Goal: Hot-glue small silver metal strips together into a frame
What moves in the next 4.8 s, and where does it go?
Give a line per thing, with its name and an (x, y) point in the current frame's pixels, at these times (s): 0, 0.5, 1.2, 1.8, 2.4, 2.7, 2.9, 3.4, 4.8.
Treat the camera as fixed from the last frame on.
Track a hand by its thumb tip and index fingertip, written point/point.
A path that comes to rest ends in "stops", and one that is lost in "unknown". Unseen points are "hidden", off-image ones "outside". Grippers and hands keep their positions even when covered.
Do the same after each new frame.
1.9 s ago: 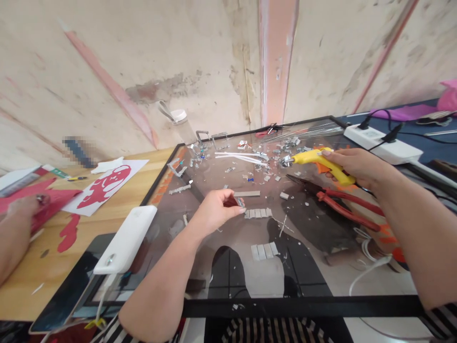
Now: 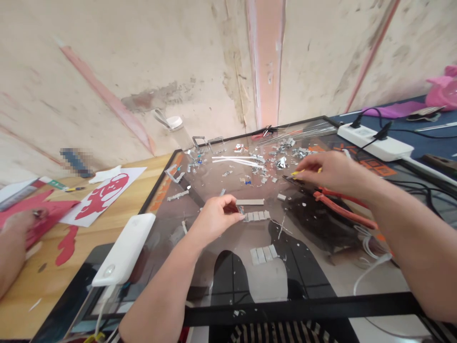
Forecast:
L-shaped silver metal strip: (245, 202) (243, 203) (243, 202) (244, 198) (238, 199) (235, 199) (231, 200) (234, 199) (237, 201)
segmented silver metal strip: (257, 216) (254, 217) (253, 218) (252, 222) stops
left hand: (243, 216)/(242, 214) (243, 216)/(241, 214) (243, 216)/(240, 214) (245, 216)/(241, 211) (240, 213)/(236, 208) (233, 213)/(238, 209) (232, 223)/(232, 220) (234, 226)/(234, 227) (236, 226)/(234, 223)
right hand: (301, 177)/(300, 177) (264, 218)/(265, 216) (264, 219)/(263, 218) (262, 224)/(260, 223) (259, 219)/(259, 224) (258, 215)/(258, 216) (265, 196)/(260, 197) (270, 193)/(259, 193) (268, 191)/(252, 185)

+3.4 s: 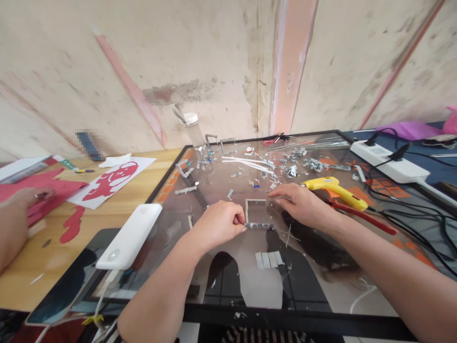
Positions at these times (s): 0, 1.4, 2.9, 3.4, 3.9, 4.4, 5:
thin metal wire cross: (289, 234) (289, 234) hidden (286, 207) (269, 215) (268, 217) (262, 208)
left hand: (241, 227)/(241, 228) (243, 227)/(242, 224) (251, 208)/(248, 215) (258, 211)/(257, 213) (274, 222)/(269, 217) (272, 218)/(267, 220) (266, 210)/(263, 221)
right hand: (279, 199)/(268, 198) (278, 197)/(262, 189) unknown

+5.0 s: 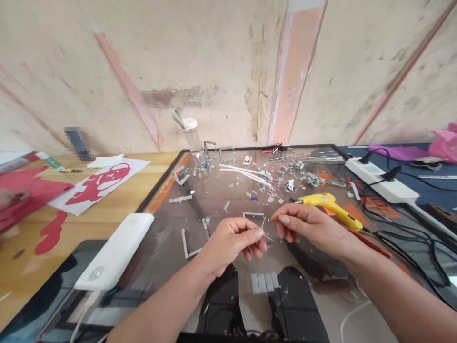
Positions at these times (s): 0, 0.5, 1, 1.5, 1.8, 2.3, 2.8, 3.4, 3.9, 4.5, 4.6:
red-handled long-nose pliers: (364, 239) (364, 239) (364, 239) (364, 239) (364, 239) (336, 241) (346, 238) (328, 241) (308, 233) (307, 185) (296, 190)
thin metal wire cross: (262, 231) (264, 237) (262, 231) (255, 221) (248, 212) (250, 213) (250, 213) (247, 210) (234, 200) (240, 204) (238, 203)
left hand: (265, 231)/(262, 241) (267, 234)/(263, 248) (263, 228)/(260, 240) (257, 221)/(256, 231) (250, 215)/(250, 223) (253, 216)/(252, 225) (250, 215)/(251, 225) (248, 211)/(247, 220) (236, 201)/(236, 207) (242, 207)/(243, 214) (239, 204)/(241, 212)
right hand: (279, 217)/(274, 224) (282, 209)/(281, 218) (292, 202)/(289, 209) (325, 201)/(321, 202) (337, 232)/(337, 224) (355, 251)/(338, 229) (320, 254)/(321, 258) (308, 264)/(320, 254) (294, 251)/(309, 244) (298, 206)/(299, 207) (297, 207)/(293, 205)

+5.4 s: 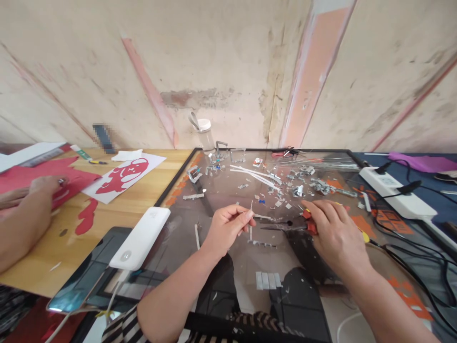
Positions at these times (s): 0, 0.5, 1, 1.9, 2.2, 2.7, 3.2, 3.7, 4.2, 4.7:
thin metal wire cross: (251, 212) (254, 214) (255, 214) stops
left hand: (252, 213)/(253, 219) (255, 216)/(255, 224) (256, 216)/(256, 225) (257, 217)/(255, 227) (257, 218)/(255, 227) (258, 220)/(256, 230) stops
right hand: (320, 222)/(305, 204) (315, 219)/(307, 201) (314, 220)/(304, 206) (314, 221)/(303, 207) (314, 220)/(304, 207) (314, 222)/(305, 213) (316, 226)/(303, 215) (317, 226)/(304, 212) (316, 229)/(302, 217) (314, 228)/(302, 218)

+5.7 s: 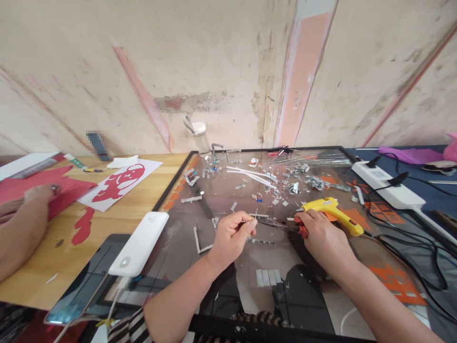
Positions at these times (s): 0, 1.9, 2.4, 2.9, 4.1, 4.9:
red-handled long-nose pliers: (298, 227) hidden hidden (378, 217) stops
thin metal wire cross: (256, 218) (271, 237) (271, 236) (270, 234) (269, 225) (281, 219)
left hand: (255, 222)/(254, 234) (269, 239)/(265, 246) (270, 238)/(266, 244) (269, 239)/(265, 245) (271, 236)/(270, 236) (260, 226)/(258, 227)

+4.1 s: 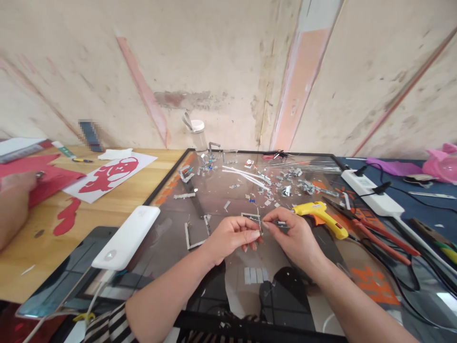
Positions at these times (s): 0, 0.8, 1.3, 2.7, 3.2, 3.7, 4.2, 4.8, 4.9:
thin metal wire cross: (260, 224) (271, 218) (279, 233) (278, 241) stops
left hand: (261, 234)/(260, 235) (251, 224)/(249, 225) (244, 230)/(251, 225) (247, 230)/(254, 230) (248, 226)/(253, 228) (248, 228)/(250, 234) (249, 228)/(251, 233) (247, 226)/(250, 232) (246, 225)/(249, 231)
right hand: (268, 223)/(266, 227) (280, 220)/(278, 221) (287, 232)/(285, 237) (285, 218)/(285, 224) (291, 186)/(287, 188) (274, 164)/(275, 158) (275, 164)/(275, 158) (281, 163)/(283, 158) (280, 161)/(282, 155)

